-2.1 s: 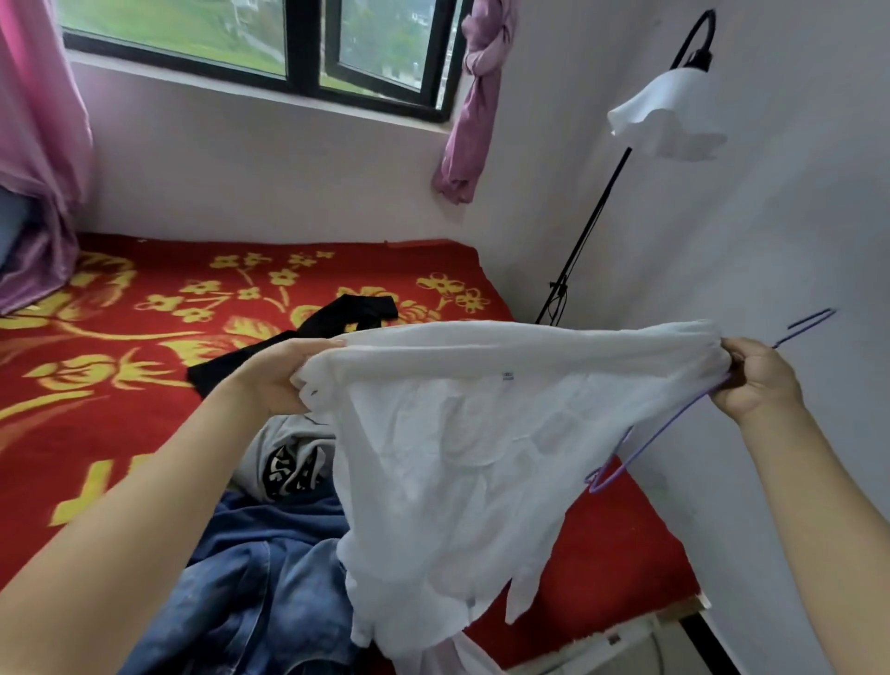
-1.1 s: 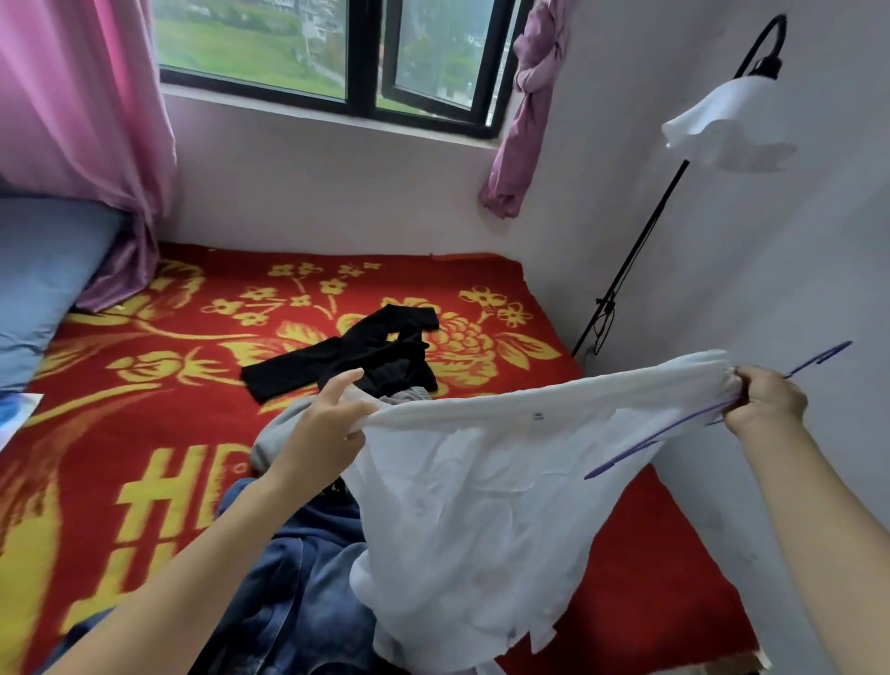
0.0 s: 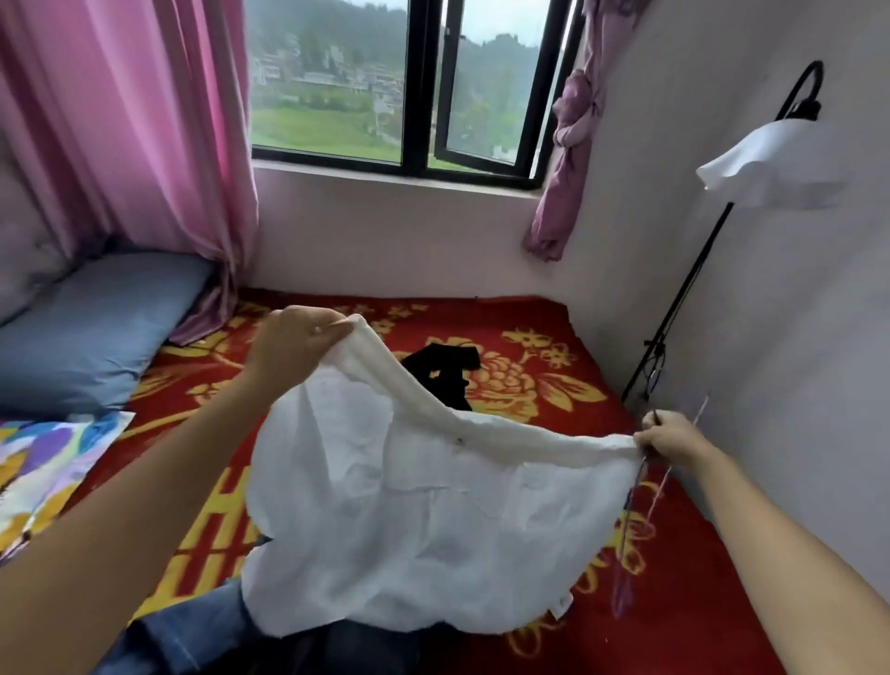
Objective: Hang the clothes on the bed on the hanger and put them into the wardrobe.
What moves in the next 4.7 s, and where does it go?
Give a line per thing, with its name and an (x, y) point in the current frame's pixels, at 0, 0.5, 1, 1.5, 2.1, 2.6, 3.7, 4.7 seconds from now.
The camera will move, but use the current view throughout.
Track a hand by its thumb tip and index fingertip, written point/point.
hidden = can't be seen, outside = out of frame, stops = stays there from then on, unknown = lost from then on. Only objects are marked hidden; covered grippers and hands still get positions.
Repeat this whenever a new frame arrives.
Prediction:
white collared shirt: (424, 508) (377, 547) (386, 539) (397, 517) (389, 475) (348, 451) (391, 433) (324, 397)
purple wire hanger: (654, 487) (530, 453) (480, 476) (487, 458) (491, 310) (444, 256) (378, 274) (310, 229)
left hand: (358, 318)/(353, 329) (361, 373)/(350, 391) (390, 364)/(379, 388) (429, 387)/(431, 346) (398, 280)/(402, 278) (330, 235)/(348, 211) (296, 292)/(291, 280) (187, 245)/(181, 187)
right hand: (645, 447)/(655, 429) (534, 420)/(522, 420) (483, 459)/(471, 467) (480, 413)/(460, 413) (539, 424)/(528, 433) (426, 461)/(417, 438) (524, 305)/(534, 321) (436, 247)/(476, 270)

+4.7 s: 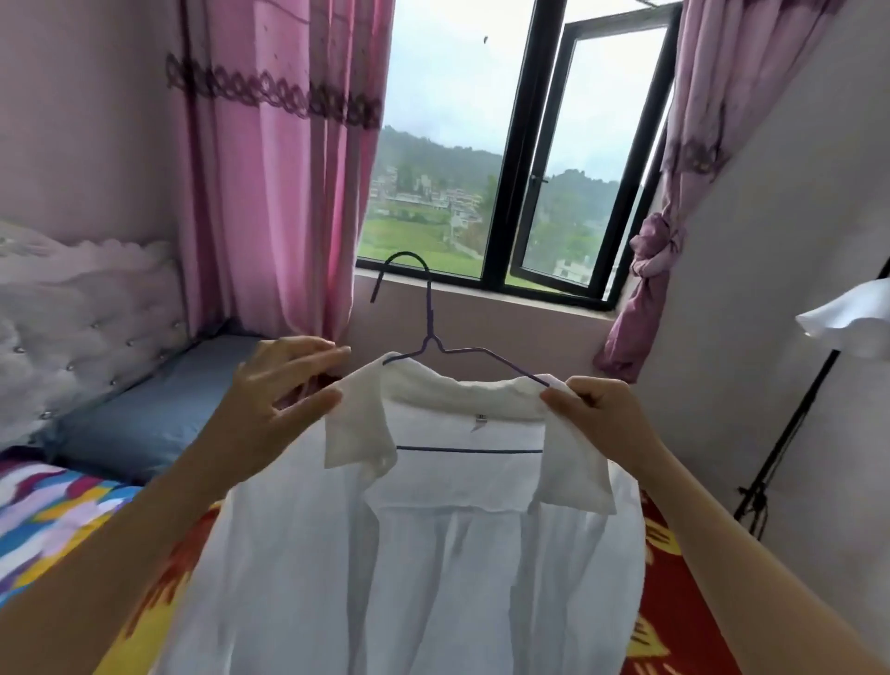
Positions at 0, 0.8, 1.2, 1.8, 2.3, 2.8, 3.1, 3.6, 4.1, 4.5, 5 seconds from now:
white collared shirt: (431, 543) (320, 604) hidden hidden hidden hidden hidden hidden hidden hidden hidden
purple wire hanger: (438, 373) (228, 404) hidden hidden hidden hidden hidden hidden hidden hidden hidden
left hand: (352, 392)/(345, 334) (66, 460)/(55, 435) unknown
right hand: (542, 392)/(583, 421) (377, 390)/(362, 395) outside unknown

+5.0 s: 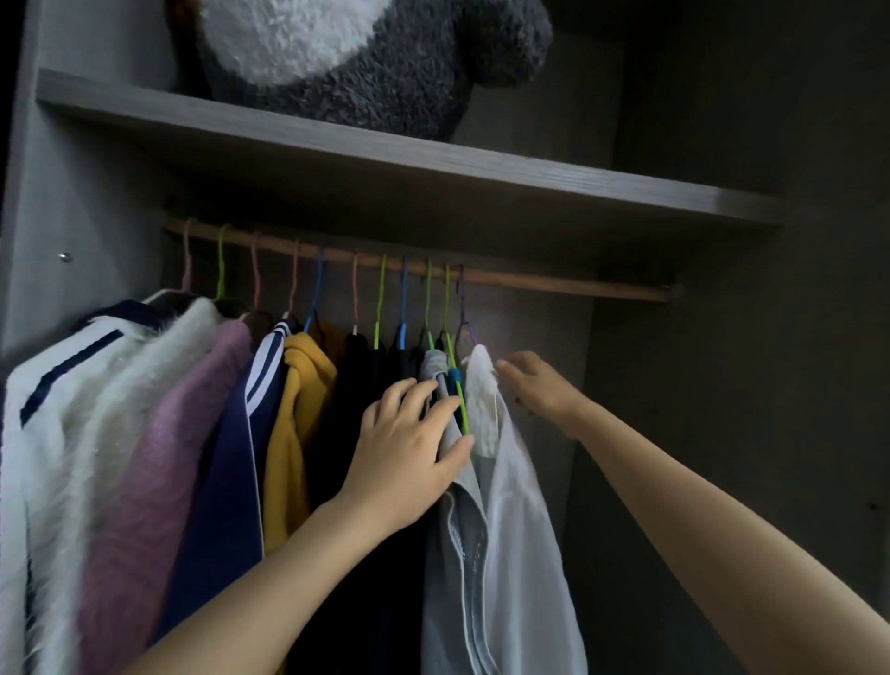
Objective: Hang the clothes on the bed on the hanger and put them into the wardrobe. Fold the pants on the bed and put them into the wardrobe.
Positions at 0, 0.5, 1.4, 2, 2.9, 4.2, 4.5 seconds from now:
left hand: (470, 427)/(457, 392) (656, 525)/(636, 499) unknown
right hand: (495, 358)/(508, 355) (734, 501)/(717, 469) unknown

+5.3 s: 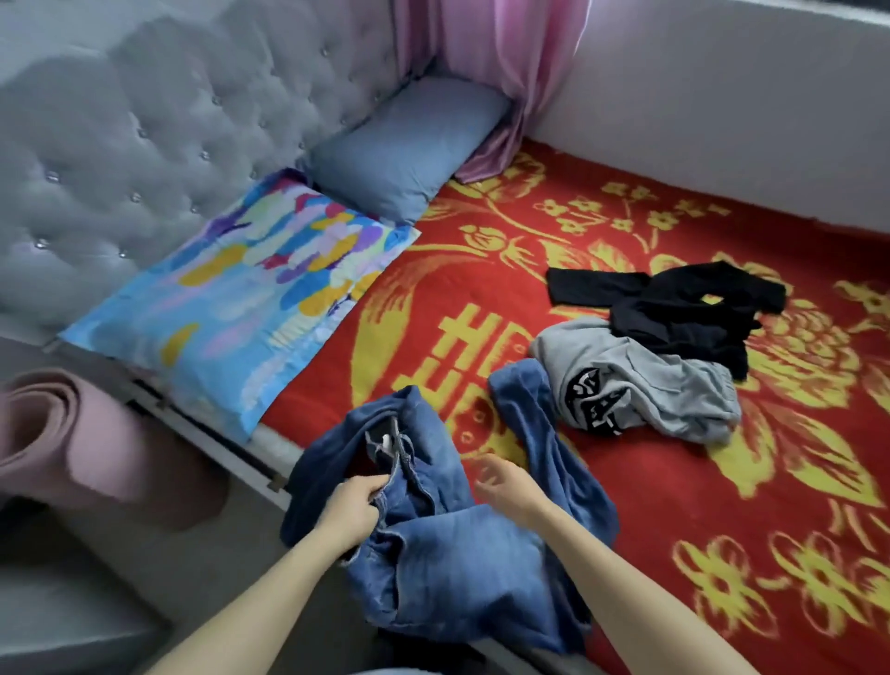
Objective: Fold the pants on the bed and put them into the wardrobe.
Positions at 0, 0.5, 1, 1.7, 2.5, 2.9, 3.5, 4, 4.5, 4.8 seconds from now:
blue jeans: (452, 536) (383, 571) (377, 383) (621, 225) (484, 416) (415, 332) (331, 343) (331, 343) (337, 360) (356, 347)
left hand: (368, 503)/(400, 480) (264, 546)/(335, 519) (189, 310)/(259, 239) outside (398, 322)/(404, 325) (237, 233)/(241, 231) (264, 319)/(247, 299) (339, 372)/(334, 351) (411, 397)/(395, 368) (414, 381)/(414, 374)
right hand: (478, 487)/(466, 463) (373, 486)/(321, 474) (470, 220)/(472, 200) outside (579, 277)/(563, 280) (347, 122)/(349, 123) (396, 333)/(407, 319) (473, 413)/(491, 410) (490, 440)/(498, 437) (562, 364)/(563, 353)

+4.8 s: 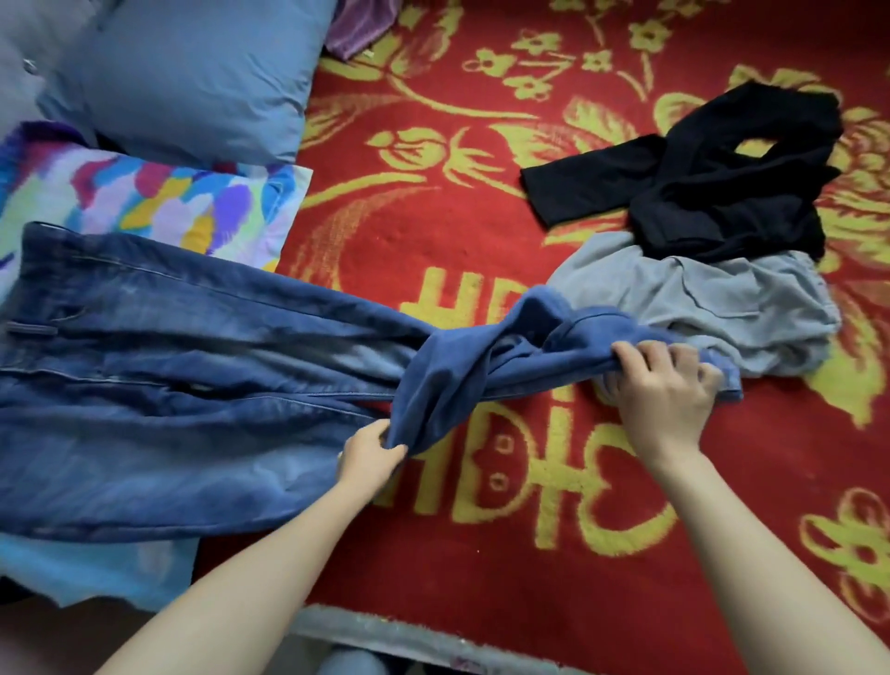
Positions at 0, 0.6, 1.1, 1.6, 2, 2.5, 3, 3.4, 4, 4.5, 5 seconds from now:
blue jeans: (292, 390) (277, 402) (293, 406) (300, 411) (306, 416) (308, 419) (321, 413) (318, 415) (316, 420) (326, 426) (326, 426)
left hand: (401, 444)/(397, 426) (408, 589)/(431, 554) (394, 626)/(420, 555) (384, 594)/(409, 548) (382, 606)/(406, 558) (377, 601)/(406, 556) (382, 611)/(398, 551) (383, 596)/(393, 547) (374, 448)/(373, 407) (361, 419)/(368, 387) (365, 415)/(375, 383)
right hand: (636, 368)/(632, 350) (498, 422)/(544, 398) (656, 546)/(617, 521) (658, 555)/(689, 546) (631, 584)/(649, 586) (660, 511)/(645, 507) (639, 582)/(647, 580) (656, 566)/(674, 557) (648, 407)/(658, 411) (672, 450)/(672, 454) (695, 440)/(701, 442)

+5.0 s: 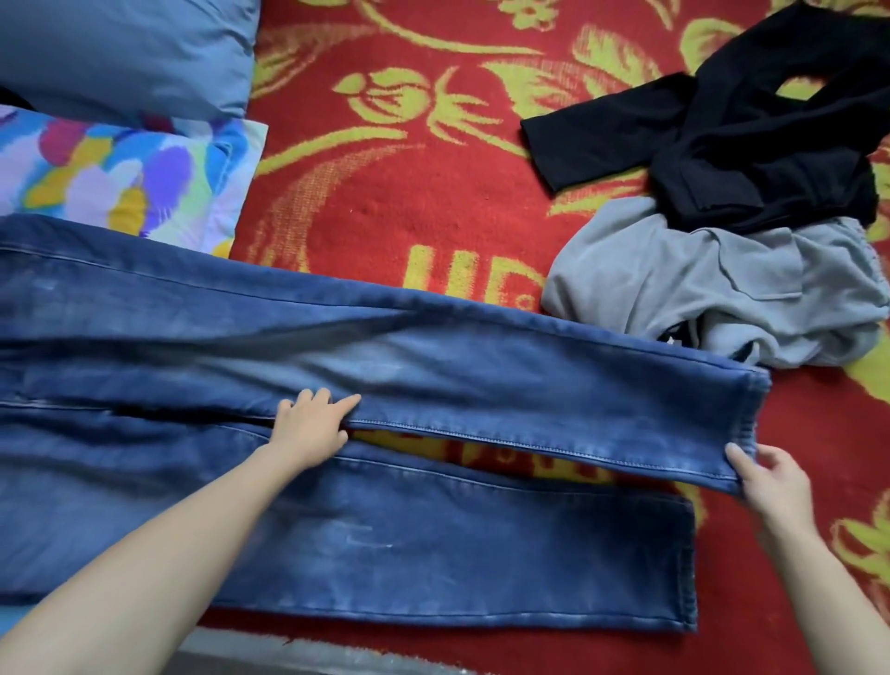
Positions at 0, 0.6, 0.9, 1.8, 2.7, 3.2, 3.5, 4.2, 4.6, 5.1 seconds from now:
blue jeans: (306, 425) (292, 426) (292, 426) (292, 426) (258, 470) (282, 496) (282, 496) (282, 496) (292, 500) (296, 506)
left hand: (345, 423)/(356, 385) (267, 419)/(260, 368) (127, 370)/(118, 317) (2, 256)/(3, 208) outside outside (93, 574)/(78, 498) (268, 641)/(303, 562) (290, 604)/(308, 608) (306, 615)/(317, 603)
right hand: (728, 448)/(733, 448) (594, 409)/(647, 367) (446, 376)/(468, 328) (291, 307)/(312, 274) (243, 530)/(233, 510) (264, 628)/(270, 573) (375, 584)/(384, 558) (615, 584)/(670, 592) (661, 575)/(671, 588) (672, 604)/(670, 615)

